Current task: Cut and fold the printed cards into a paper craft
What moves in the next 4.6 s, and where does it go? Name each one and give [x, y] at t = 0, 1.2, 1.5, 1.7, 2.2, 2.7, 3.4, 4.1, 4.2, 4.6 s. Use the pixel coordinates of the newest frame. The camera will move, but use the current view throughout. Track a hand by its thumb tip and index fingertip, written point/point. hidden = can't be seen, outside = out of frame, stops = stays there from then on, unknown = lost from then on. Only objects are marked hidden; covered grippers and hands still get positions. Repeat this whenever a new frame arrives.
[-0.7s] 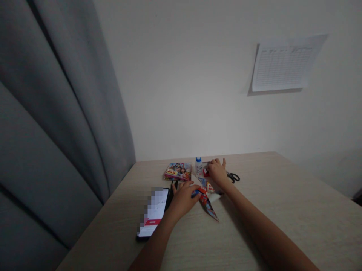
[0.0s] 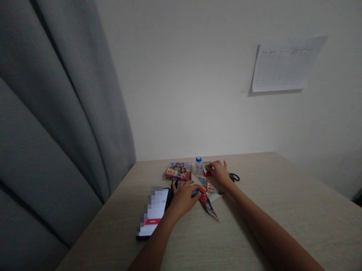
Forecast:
right hand: [210, 167]/[208, 169] [211, 181]/[210, 180] [218, 183]/[216, 182] [220, 191]/[217, 192] [219, 196]/[215, 196] [216, 193]/[215, 194] [219, 187]/[217, 187] [210, 190]/[212, 186] [209, 192]/[212, 187] [208, 193]/[210, 188]

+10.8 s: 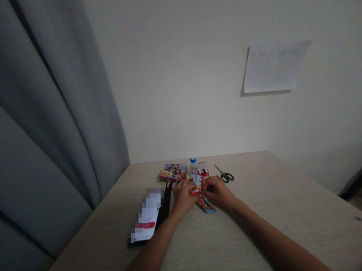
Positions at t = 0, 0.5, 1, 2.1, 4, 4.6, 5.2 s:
right hand: [205, 193]/[205, 192] [204, 193]/[202, 177] [203, 193]/[200, 178] [202, 192]/[201, 180] [202, 193]/[205, 194] stops

